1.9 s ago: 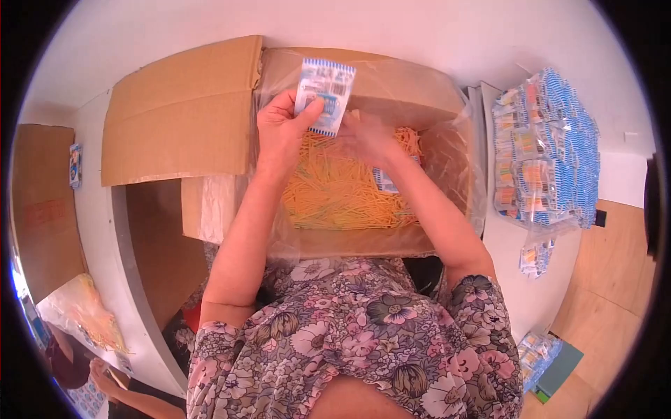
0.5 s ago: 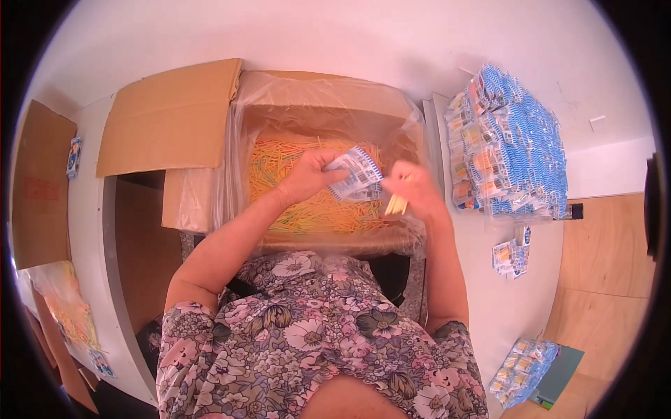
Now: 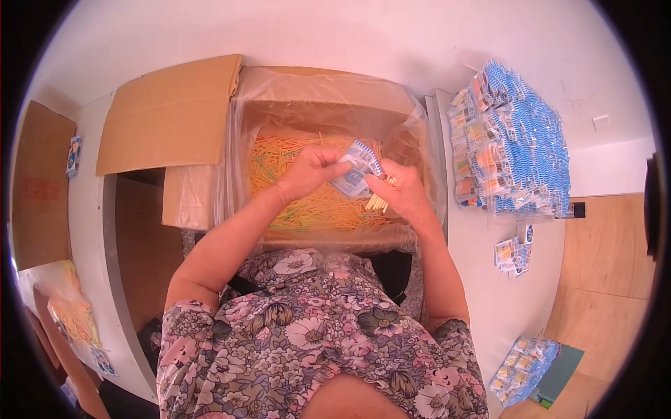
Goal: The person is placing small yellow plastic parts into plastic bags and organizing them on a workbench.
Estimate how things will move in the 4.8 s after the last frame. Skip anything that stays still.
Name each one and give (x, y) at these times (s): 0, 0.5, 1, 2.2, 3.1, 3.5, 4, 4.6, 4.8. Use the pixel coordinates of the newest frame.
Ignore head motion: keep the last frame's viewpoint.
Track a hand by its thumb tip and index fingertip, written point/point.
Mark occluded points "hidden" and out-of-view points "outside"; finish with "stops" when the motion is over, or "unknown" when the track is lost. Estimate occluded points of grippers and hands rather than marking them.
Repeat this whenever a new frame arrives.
blue and white plastic bag: (356, 168) (354, 169) (362, 177) (454, 250) (508, 254) stops
blue and white plastic bag: hidden hidden hidden hidden hidden hidden hidden (358, 163) (313, 123)
bunch of yellow plastic sticks: (380, 198) (386, 197) (404, 195) hidden hidden hidden hidden hidden hidden
left hand: (348, 168)/(357, 166) (347, 166)/(354, 165) (344, 173)/(349, 167) (326, 180)/(328, 176) (349, 174)/(351, 160) (357, 174)/(357, 168) (356, 167)/(354, 166) (355, 158)/(357, 158) (308, 122)/(310, 121)
right hand: (371, 180)/(370, 177) (372, 179)/(385, 186) (388, 169)/(402, 177) (472, 248)/(475, 240) (505, 248)/(508, 242) (495, 249)/(498, 245) (482, 249)/(485, 244) (376, 168)/(378, 164) (326, 215)/(326, 216)

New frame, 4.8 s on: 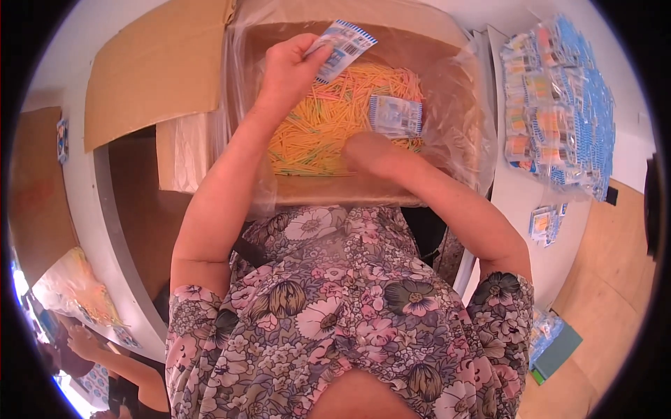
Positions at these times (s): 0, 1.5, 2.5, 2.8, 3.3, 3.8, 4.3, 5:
blue and white plastic bag: (340, 49) (383, 137) (377, 114) (383, 98) (369, 61) (364, 71) (378, 109) (381, 121)
bunch of yellow plastic sticks: hidden (399, 96) (384, 67) (379, 53) (347, 18) (349, 28) (381, 61) (386, 74)
left hand: (333, 48)/(336, 47) (377, 128)/(385, 125) (376, 99)/(381, 95) (377, 95)/(384, 92) (359, 55)/(365, 44) (354, 60)/(358, 56) (376, 97)/(381, 95) (380, 111)/(386, 104)
right hand: (354, 157)/(354, 158) (392, 95)/(384, 99) (421, 53)/(388, 60) (396, 43)/(374, 42) (350, 121)/(350, 120) (372, 72)/(371, 74) (389, 74)/(391, 79) (364, 66)/(382, 73)

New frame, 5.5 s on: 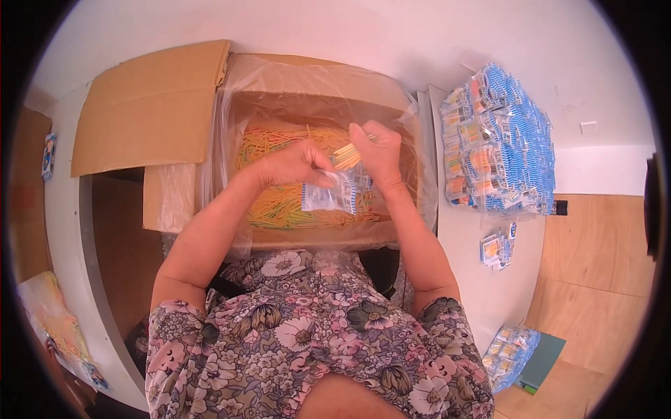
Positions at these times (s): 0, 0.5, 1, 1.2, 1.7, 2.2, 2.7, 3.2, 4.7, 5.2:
blue and white plastic bag: (329, 193) (328, 178) (332, 188) (339, 160) (345, 166) (347, 168) (342, 160) (474, 248) (490, 250) (490, 250)
bunch of yellow plastic sticks: (349, 155) (361, 147) (347, 148) (361, 157) (393, 180) (358, 146) hidden hidden hidden hidden
left hand: (330, 185)/(336, 183) (327, 181)/(335, 174) (333, 179)/(339, 178) (334, 163)/(341, 162) (329, 160)/(335, 156) (332, 166)/(340, 161) (328, 168)/(330, 169) (328, 168)/(328, 164) (300, 104)/(306, 103) (308, 99)/(312, 98)
right hand: (351, 127)/(362, 143) (347, 140)/(359, 150) (331, 142)/(344, 150) (355, 164)/(363, 166) (383, 153)/(391, 163) (357, 139)/(365, 142) (341, 183)/(362, 140) (486, 257)/(496, 247) (299, 200)/(298, 195) (305, 218)/(305, 220)

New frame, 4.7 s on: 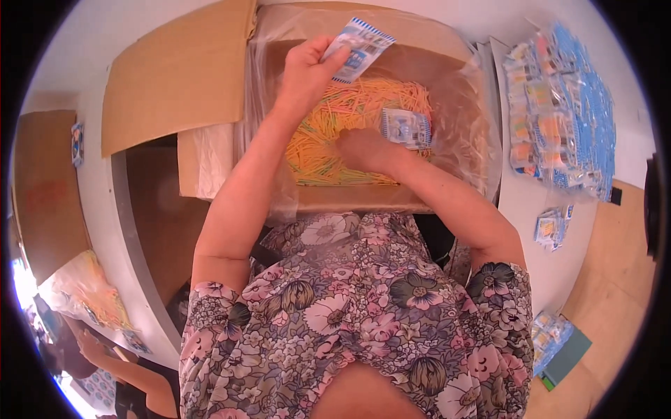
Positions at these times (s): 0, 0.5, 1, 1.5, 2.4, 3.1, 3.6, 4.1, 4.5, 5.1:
blue and white plastic bag: (358, 49) (369, 43) (368, 86) (396, 139) (370, 153) (406, 138) (402, 110) (407, 121) (410, 127) (451, 167)
bunch of yellow plastic sticks: hidden hidden (390, 131) (401, 102) (401, 180) (424, 104) (451, 138) (449, 150) (437, 104) hidden
left hand: (347, 52)/(353, 50) (356, 45)/(360, 45) (357, 75)/(363, 72) (385, 136)/(391, 131) (359, 153)/(365, 150) (398, 137)/(403, 133) (393, 109)/(401, 109) (390, 113)/(392, 109) (393, 128)/(400, 124) (382, 131)/(387, 119)
right hand: (351, 156)/(350, 151) (358, 175)/(358, 178) (383, 124)/(388, 128) (392, 114)/(393, 102) (389, 157)/(398, 157) (414, 95)/(424, 105) (441, 110)/(450, 122) (440, 119)/(447, 130) (426, 83)/(435, 98) (460, 177)/(467, 161)

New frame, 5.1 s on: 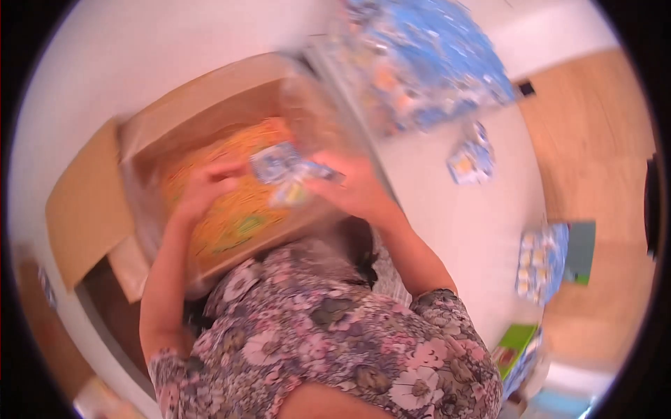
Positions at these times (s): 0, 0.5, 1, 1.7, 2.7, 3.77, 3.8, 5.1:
blue and white plastic bag: (299, 180) (461, 164) stops
blue and white plastic bag: hidden hidden hidden hidden (202, 125) (255, 182) (257, 180) (245, 180)
bunch of yellow plastic sticks: hidden hidden hidden hidden hidden (243, 153) (248, 148) (280, 139)
left hand: (237, 183)/(243, 169) (268, 162)/(264, 153) (269, 160)/(264, 152) (264, 151)/(272, 149) (192, 136)/(196, 134) (246, 188)/(250, 184) (247, 187)/(251, 184) (234, 189)/(235, 181)
right hand: (311, 184)/(311, 166) (468, 158)/(479, 147) (466, 169)/(471, 158) (424, 174)/(423, 167) (255, 231)/(257, 229) (236, 164)/(242, 166) (234, 162)/(241, 163) (256, 123)/(271, 126)

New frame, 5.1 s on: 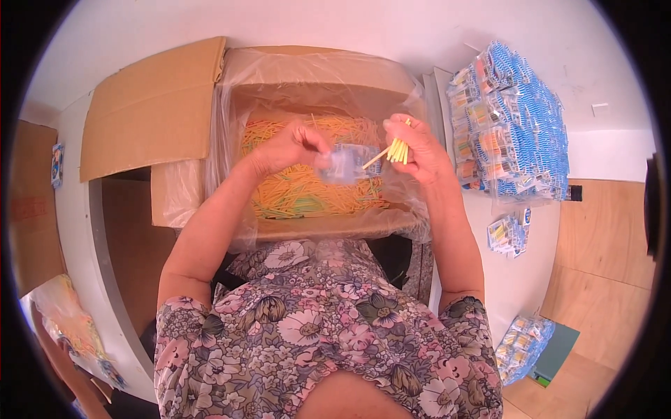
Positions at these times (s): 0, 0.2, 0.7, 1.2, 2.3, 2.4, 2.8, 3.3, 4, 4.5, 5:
blue and white plastic bag: (342, 164) (339, 198) (346, 186) (351, 185) (350, 142) (349, 128) (336, 95) (323, 89) (358, 160) (359, 155) (362, 183)
bunch of yellow plastic sticks: (398, 148) (373, 156) (368, 150) (360, 148) (347, 150) (343, 136) (329, 107) (320, 101) hidden hidden hidden
left hand: (327, 167)/(331, 160) (330, 194)/(335, 190) (335, 184)/(341, 176) (343, 176)/(347, 172) (337, 145)/(346, 141) (335, 131)/(343, 128) (321, 101)/(329, 97) (310, 95)/(320, 93) (345, 157)/(346, 150) (346, 153)/(344, 154) (351, 174)/(345, 172)
right hand: (385, 123)/(395, 132) (365, 132)/(373, 140) (359, 131)/(362, 139) (346, 144)/(355, 146) (364, 123)/(368, 132) (378, 119)/(376, 127) (308, 182)/(312, 180) (333, 165)/(338, 166) (371, 146)/(369, 146) (372, 144)/(360, 129) (353, 152)/(355, 144)

